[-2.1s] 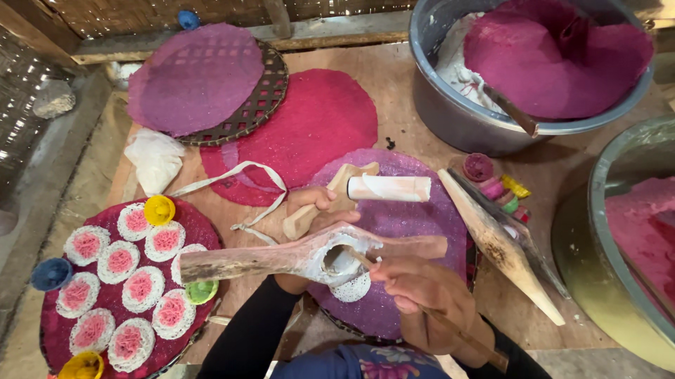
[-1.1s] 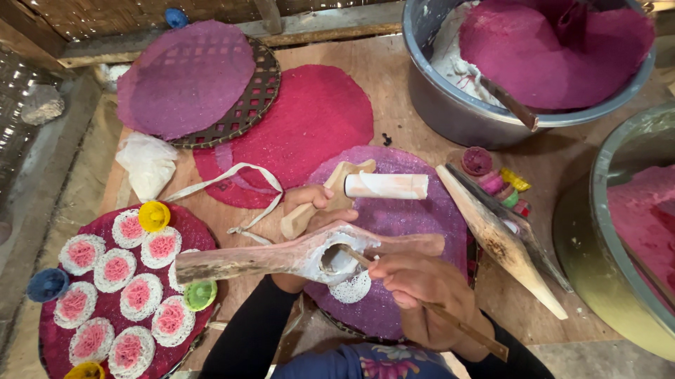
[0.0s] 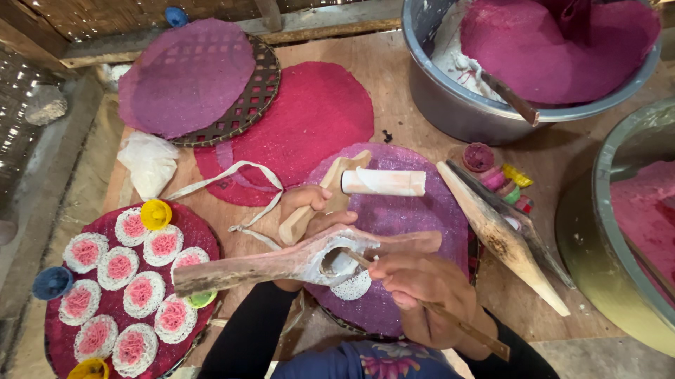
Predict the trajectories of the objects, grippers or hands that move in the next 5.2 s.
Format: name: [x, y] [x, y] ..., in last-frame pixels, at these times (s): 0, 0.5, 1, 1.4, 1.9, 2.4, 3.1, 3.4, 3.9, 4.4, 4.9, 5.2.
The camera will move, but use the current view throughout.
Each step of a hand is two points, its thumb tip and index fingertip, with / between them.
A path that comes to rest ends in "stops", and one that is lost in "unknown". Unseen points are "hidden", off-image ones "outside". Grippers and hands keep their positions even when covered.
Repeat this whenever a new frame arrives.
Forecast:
wooden press handle with brass barrel: [333, 259] [330, 257] [328, 237] [323, 231] [305, 211] [305, 214] [320, 234] [325, 236] [326, 235] [331, 236] [332, 237] [342, 242]
pale wooden press plunger: [335, 182] [329, 181] [318, 177] [318, 182] [310, 178] [294, 176] [308, 181] [311, 183] [312, 182] [317, 182] [313, 179] [321, 177]
thin bamboo stick: [426, 303] [448, 314] [502, 250] [471, 234] [401, 251] [412, 254] [428, 259] [430, 265] [420, 256] [418, 254] [441, 263] [433, 278]
left hand: [345, 234]/[344, 210] [351, 234]/[346, 210] [349, 223]/[313, 193] [355, 219]/[332, 197] [327, 199]/[297, 183] [330, 198]/[306, 182] [350, 222]/[308, 193] [353, 226]/[304, 196] [356, 223]/[319, 195] [355, 223]/[310, 196] [350, 229]/[310, 195] [355, 217]/[319, 195]
right hand: [398, 290]/[396, 283] [459, 330]/[451, 314] [569, 253]/[542, 260] [525, 235]/[509, 234] [437, 325]/[442, 308] [465, 286]/[467, 268] [411, 245]/[410, 230] [406, 248]/[395, 238] [396, 243]/[383, 223] [397, 240]/[381, 225] [406, 252]/[403, 246] [395, 273]/[391, 258]

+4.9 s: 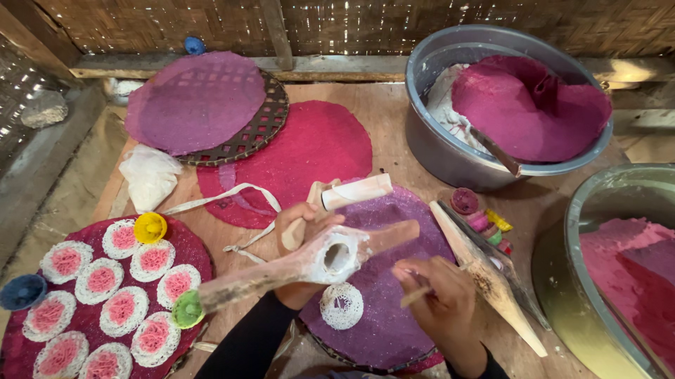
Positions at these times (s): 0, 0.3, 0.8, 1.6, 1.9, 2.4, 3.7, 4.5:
wooden press handle with brass barrel: [331, 256] [339, 263] [341, 261] [337, 254] [331, 256] [322, 269] [273, 306] [344, 258]
pale wooden press plunger: [317, 200] [324, 198] [354, 187] [356, 190] [351, 193] [343, 196] [281, 214] [319, 186]
thin bamboo stick: [435, 284] [427, 298] [484, 327] [531, 329] [531, 316] [608, 300] [580, 167] [580, 167]
dark wooden dough spatula: [495, 151] [495, 151] [495, 151] [495, 151] [495, 151] [495, 151] [495, 151] [512, 106]
left hand: [348, 249]/[314, 215] [352, 240]/[322, 215] [362, 229]/[342, 202] [351, 220]/[337, 199] [345, 222]/[331, 203] [344, 252]/[332, 221] [265, 248]/[248, 237] [328, 234]/[306, 214]
right hand: [400, 274]/[398, 268] [389, 293]/[387, 278] [448, 311]/[451, 304] [514, 311]/[504, 313] [529, 302]/[513, 301] [566, 269]/[559, 264] [501, 259]/[498, 244] [504, 110]/[512, 107]

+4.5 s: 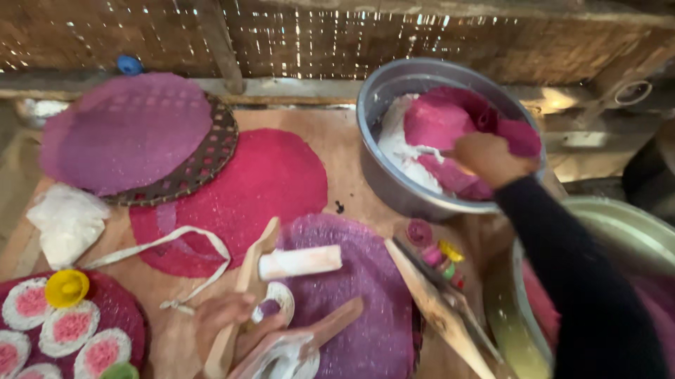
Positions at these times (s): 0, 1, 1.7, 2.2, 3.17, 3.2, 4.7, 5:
wooden press handle with brass barrel: [285, 356] [291, 330] [306, 326] [251, 295] [108, 378] outside [282, 332] [295, 315]
pale wooden press plunger: [254, 270] [260, 256] [258, 285] [235, 274] [273, 354] [276, 366] [347, 311] [335, 293]
dark wooden dough spatula: [454, 156] [407, 129] [462, 289] [438, 326] [474, 177] stops
left hand: [266, 327]/[239, 307] [296, 303]/[265, 291] [308, 298]/[296, 281] [276, 292]/[246, 276] [151, 374]/[170, 341] [155, 369]/[176, 337] outside/[258, 301] [98, 270]/[196, 227]
right hand: [447, 157]/[454, 153] [396, 135]/[398, 133] [415, 341]/[397, 309] [410, 375]/[398, 350] [359, 253]/[335, 265] [348, 276]/[321, 291] [365, 375]/[331, 359] [352, 324]/[337, 332]

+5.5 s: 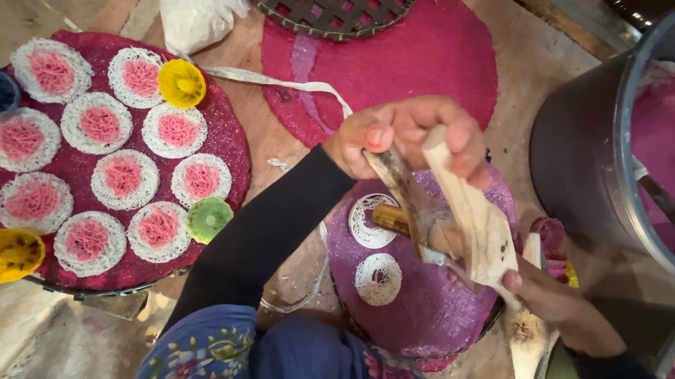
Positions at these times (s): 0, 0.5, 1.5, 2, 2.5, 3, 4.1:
wooden press handle with brass barrel: [424, 223] [396, 210] [424, 212] [333, 225] [345, 226] [336, 222] [326, 229]
pale wooden press plunger: [483, 232] [442, 218] [485, 220] [361, 175] [363, 170] [348, 166] [337, 179]
white plastic ring mold: [374, 220] [374, 220] [374, 220] [371, 231] [392, 228] [375, 229] [420, 263]
left hand: [385, 125]/[453, 145] [365, 110]/[378, 141] [439, 252]/[449, 210] [377, 236]/[359, 189] [378, 238]/[363, 194] [371, 236]/[356, 195] [363, 245]/[349, 204]
right hand: [513, 273]/[468, 248] [466, 254]/[448, 251] [506, 260]/[473, 240] [355, 252]/[389, 205] [370, 260]/[390, 212] [360, 255]/[384, 213] [408, 298]/[453, 239]

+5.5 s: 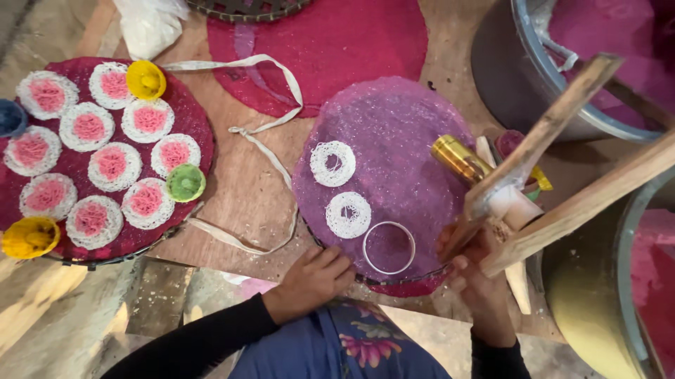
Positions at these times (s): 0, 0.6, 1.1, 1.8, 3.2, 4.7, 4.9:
wooden press handle with brass barrel: [490, 193] [429, 183] [321, 197] [303, 192] [305, 191] [271, 185] [268, 185]
pale wooden press plunger: [559, 221] [478, 195] [362, 184] [338, 179] [338, 181] [301, 153] [290, 150]
white plastic ring mold: [389, 247] [389, 247] [389, 247] [389, 247] [389, 247] [320, 214] [364, 222]
round woven tray with purple cloth: [386, 180] [369, 197] [375, 186] stops
left hand: [341, 284]/[351, 269] [275, 195]/[291, 183] [147, 93]/[247, 55] [193, 117]/[222, 141] [210, 112]/[234, 137] [313, 187]/[297, 142] [311, 186]/[291, 141]
right hand: [457, 263]/[459, 225] [438, 262]/[440, 232] [421, 218]/[397, 226] [384, 204]/[401, 200] [380, 205]/[415, 224] [308, 238]/[333, 187] [352, 248]/[372, 200]

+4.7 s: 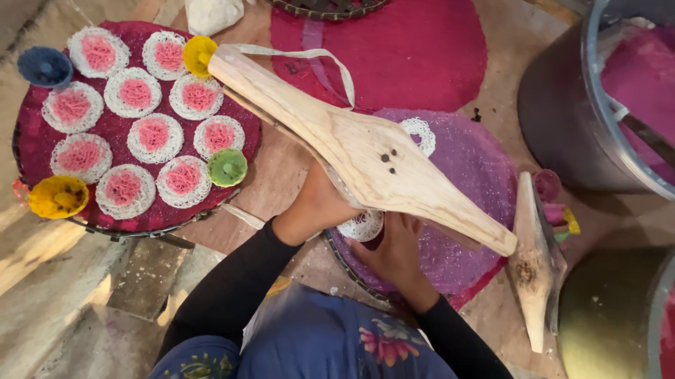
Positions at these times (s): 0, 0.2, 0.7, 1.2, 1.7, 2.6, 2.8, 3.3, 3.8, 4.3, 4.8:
wooden press handle with brass barrel: [340, 187] [338, 187] [395, 226] [538, 227] [423, 194] [357, 194] [363, 198] [369, 191] [393, 201] [419, 172] [337, 125]
pale wooden press plunger: [378, 161] [367, 156] [432, 225] [601, 232] [466, 196] [389, 184] [394, 189] [408, 187] [430, 206] [458, 186] [422, 190]
white plastic ring mold: [361, 220] [404, 236] [364, 208] stops
round woven tray with purple cloth: [420, 206] [420, 206] [420, 206] [414, 205] [418, 187] stops
left hand: [384, 197]/[375, 149] [383, 197]/[370, 146] [413, 248]/[415, 215] [347, 284]/[360, 274] [378, 83]/[390, 32] [283, 97]/[298, 132] [288, 110]/[303, 139] [300, 97]/[318, 134] [387, 189]/[390, 184] [374, 193]/[375, 188] [461, 215]/[472, 185]
right hand: [351, 244]/[384, 196] [394, 261]/[420, 216] [469, 276]/[446, 246] [520, 280]/[503, 256] [479, 251]/[457, 247] [410, 213]/[429, 231] [413, 214]/[439, 239] [423, 219]/[444, 213] [440, 235]/[446, 224] [460, 223]/[463, 216] [473, 209]/[485, 197]

